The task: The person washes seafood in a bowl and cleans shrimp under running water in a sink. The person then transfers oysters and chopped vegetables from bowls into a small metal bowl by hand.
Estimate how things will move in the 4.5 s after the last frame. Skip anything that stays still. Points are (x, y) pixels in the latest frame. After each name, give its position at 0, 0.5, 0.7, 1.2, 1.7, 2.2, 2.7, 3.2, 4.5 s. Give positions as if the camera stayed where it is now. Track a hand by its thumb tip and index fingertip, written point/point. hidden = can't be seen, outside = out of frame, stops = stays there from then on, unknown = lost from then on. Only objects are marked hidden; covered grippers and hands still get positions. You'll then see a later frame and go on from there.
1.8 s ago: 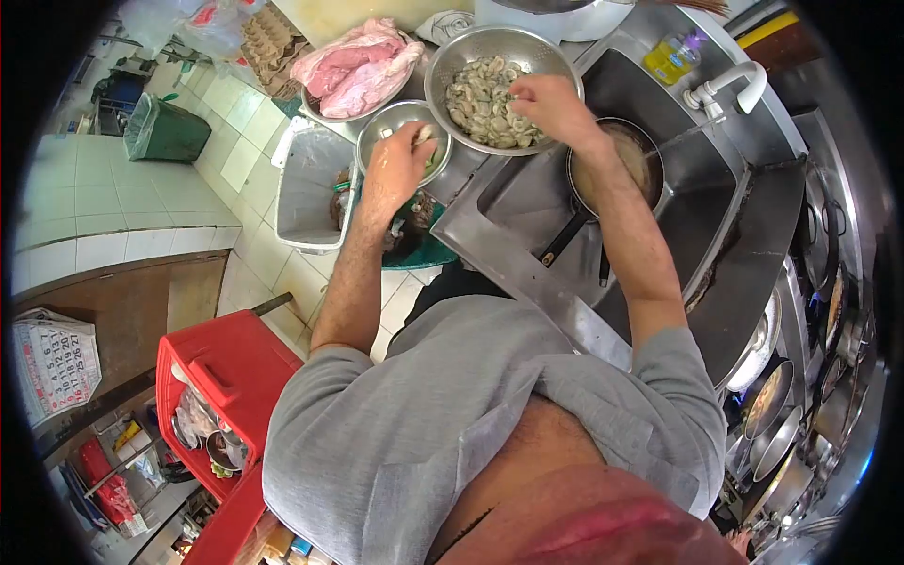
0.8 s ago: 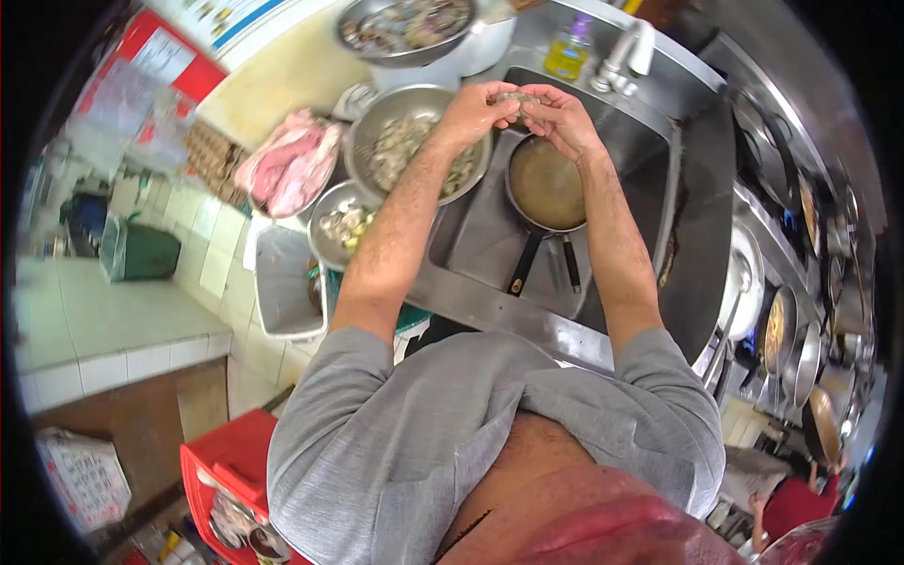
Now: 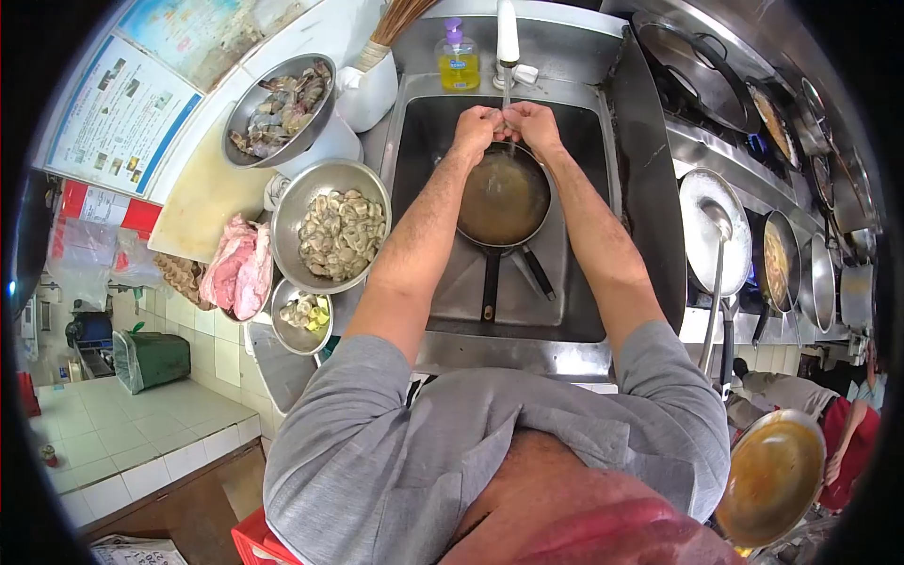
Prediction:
shucked oysters: hidden hidden hidden hidden hidden hidden hidden (346, 173) (524, 107)
left hand: (502, 113)/(503, 113) (520, 111)/(518, 108) (519, 110)/(515, 110) (497, 108)/(497, 108) (486, 107)/(508, 109) (477, 243)/(478, 238) (288, 295)/(281, 287) (313, 241)/(311, 241) (516, 102)/(519, 101)
right hand: (505, 113)/(502, 113) (521, 115)/(518, 116) (515, 120)/(511, 119) (507, 112)/(505, 108) (507, 116)/(506, 108) (477, 154)/(478, 144) (344, 245)/(340, 234) (352, 180)/(343, 164) (523, 115)/(519, 118)

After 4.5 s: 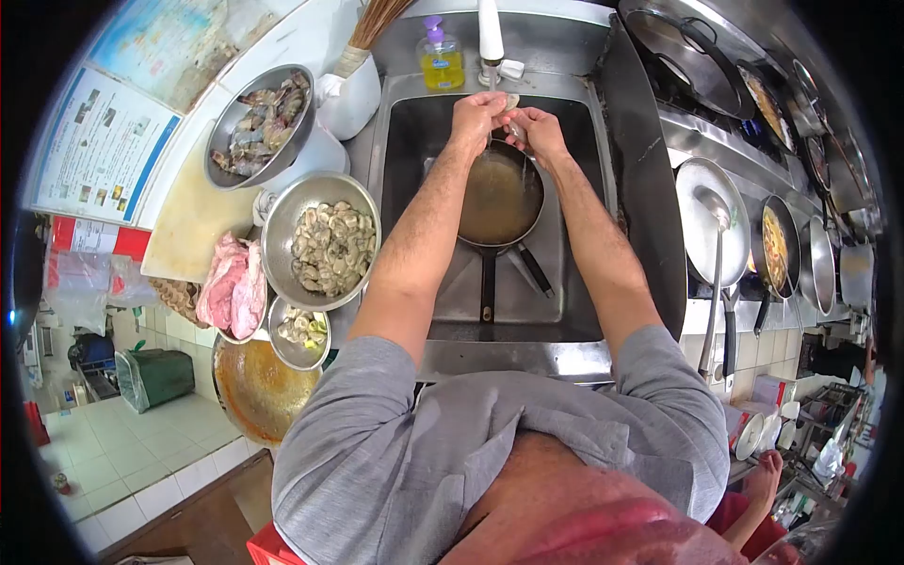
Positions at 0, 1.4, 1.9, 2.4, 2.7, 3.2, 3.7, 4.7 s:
shucked oysters: hidden hidden hidden hidden hidden hidden (308, 177) (491, 114)
left hand: (503, 100)/(506, 98) (270, 327)/(262, 319) (499, 193)/(497, 164) (451, 141)/(454, 125) (298, 259)/(298, 252) (305, 271)/(303, 262) (307, 179)/(320, 178) (488, 105)/(497, 107)
right hand: (511, 113)/(507, 116) (319, 239)/(317, 230) (496, 91)/(496, 87) (450, 155)/(453, 151) (342, 237)/(340, 232) (345, 241)/(332, 242) (345, 173)/(351, 177) (496, 110)/(494, 108)

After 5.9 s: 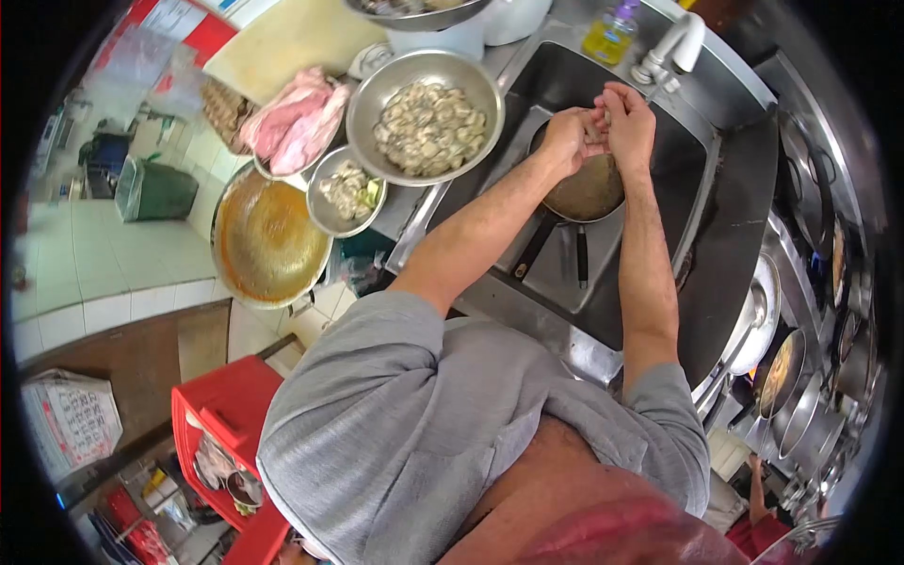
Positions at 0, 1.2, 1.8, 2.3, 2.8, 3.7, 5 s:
shucked oysters: hidden (435, 95) hidden hidden (643, 110) (613, 127) hidden
left hand: (593, 112)/(600, 113) (370, 126)/(370, 107) (637, 83)/(639, 83) (642, 93)/(650, 97) (650, 104)/(651, 104) (609, 120)/(612, 123) (417, 153)/(417, 142)
right hand: (608, 93)/(603, 87) (438, 101)/(438, 95) (631, 92)/(630, 84) (643, 108)/(643, 106) (654, 100)/(649, 98) (626, 114)/(629, 107) (441, 101)/(438, 97)

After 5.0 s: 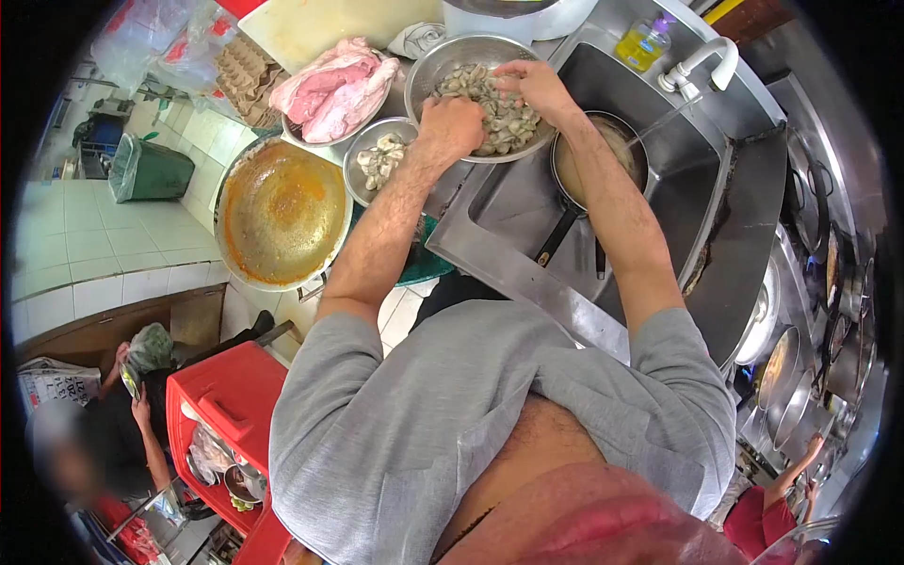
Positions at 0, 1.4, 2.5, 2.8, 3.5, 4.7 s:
left hand: (476, 131)/(475, 121) (697, 116)/(693, 113) (672, 108)/(674, 108) (677, 112)/(676, 113) (562, 93)/(556, 93) (375, 148)/(369, 143)
right hand: (501, 85)/(497, 81) (692, 127)/(686, 130) (682, 113)/(681, 109) (685, 115)/(681, 116) (622, 72)/(617, 81) (437, 123)/(432, 111)

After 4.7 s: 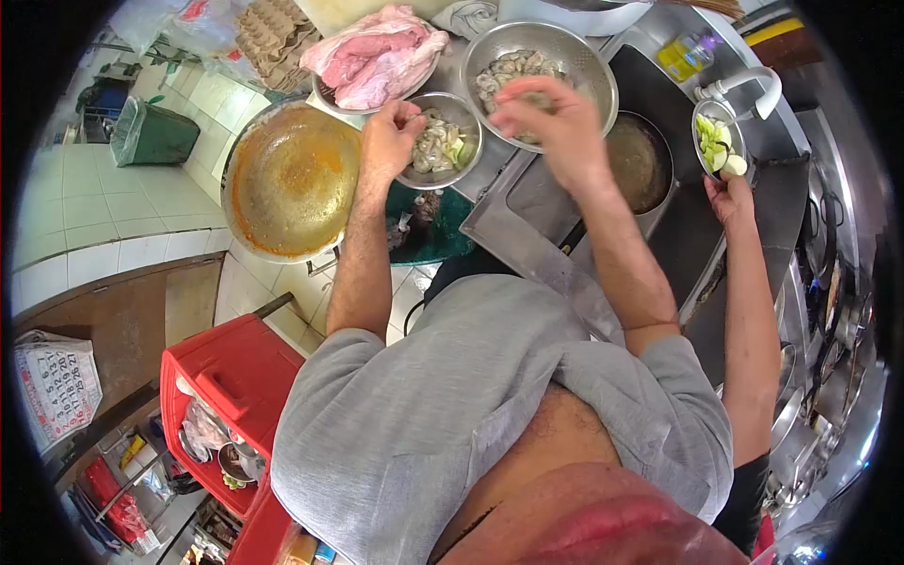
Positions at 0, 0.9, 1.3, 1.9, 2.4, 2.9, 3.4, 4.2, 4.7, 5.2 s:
shucked oysters: hidden hidden hidden hidden (554, 80) (590, 88) (615, 104) (579, 85) (649, 96) (726, 135)
left hand: (421, 122)/(414, 115) (398, 127)/(393, 114) (411, 130)/(407, 116) (507, 108)/(510, 107) (516, 80)/(520, 66) (537, 111)/(531, 97) (549, 111)/(542, 97) (576, 76)/(579, 71) (657, 83)/(659, 82) (738, 130)/(734, 129)
right hand: (514, 106)/(508, 93) (623, 169)/(622, 161) (633, 139)/(631, 125) (552, 124)/(549, 115) (557, 89)/(551, 79) (609, 85)/(608, 85) (600, 97)/(601, 93) (586, 89)/(580, 86) (659, 92)/(656, 96) (720, 134)/(716, 128)

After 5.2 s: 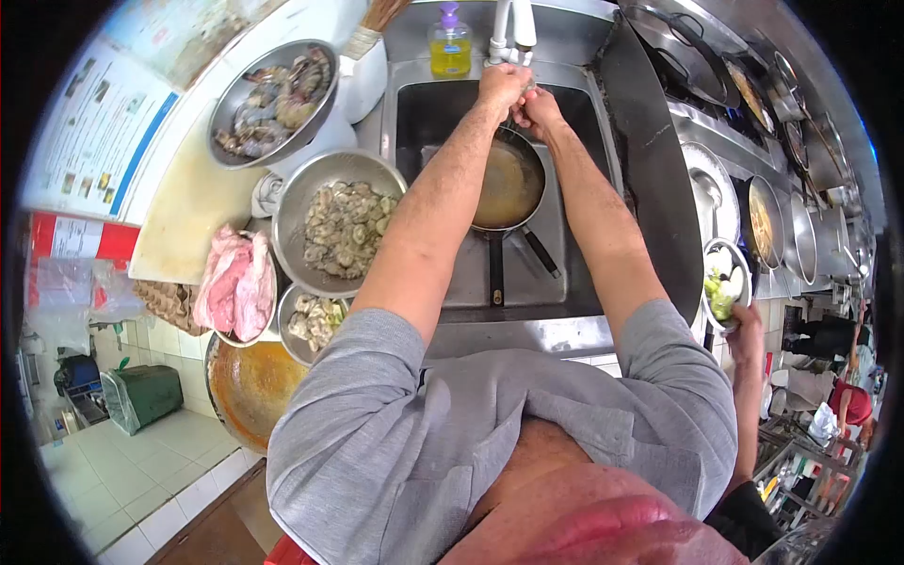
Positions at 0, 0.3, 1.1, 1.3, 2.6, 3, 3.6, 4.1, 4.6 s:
shucked oysters: (525, 89) (523, 93) (511, 103) (525, 95) (300, 314) hidden hidden hidden hidden
shucked oyster: hidden hidden hidden hidden hidden hidden (344, 233) (490, 100) hidden
left hand: (529, 75)/(527, 76) (532, 82)/(528, 75) (504, 97)/(511, 97) (517, 93)/(518, 92) (292, 331)/(277, 316) (297, 329)/(279, 315) (297, 260)/(296, 244) (324, 240)/(328, 224) (323, 217)/(310, 201)
right hand: (521, 92)/(513, 92) (518, 99)/(513, 97) (503, 94)/(504, 93) (519, 96)/(520, 90) (305, 324)/(288, 312) (305, 284)/(296, 284) (351, 234)/(345, 232) (482, 97)/(478, 86) (399, 148)/(392, 139)

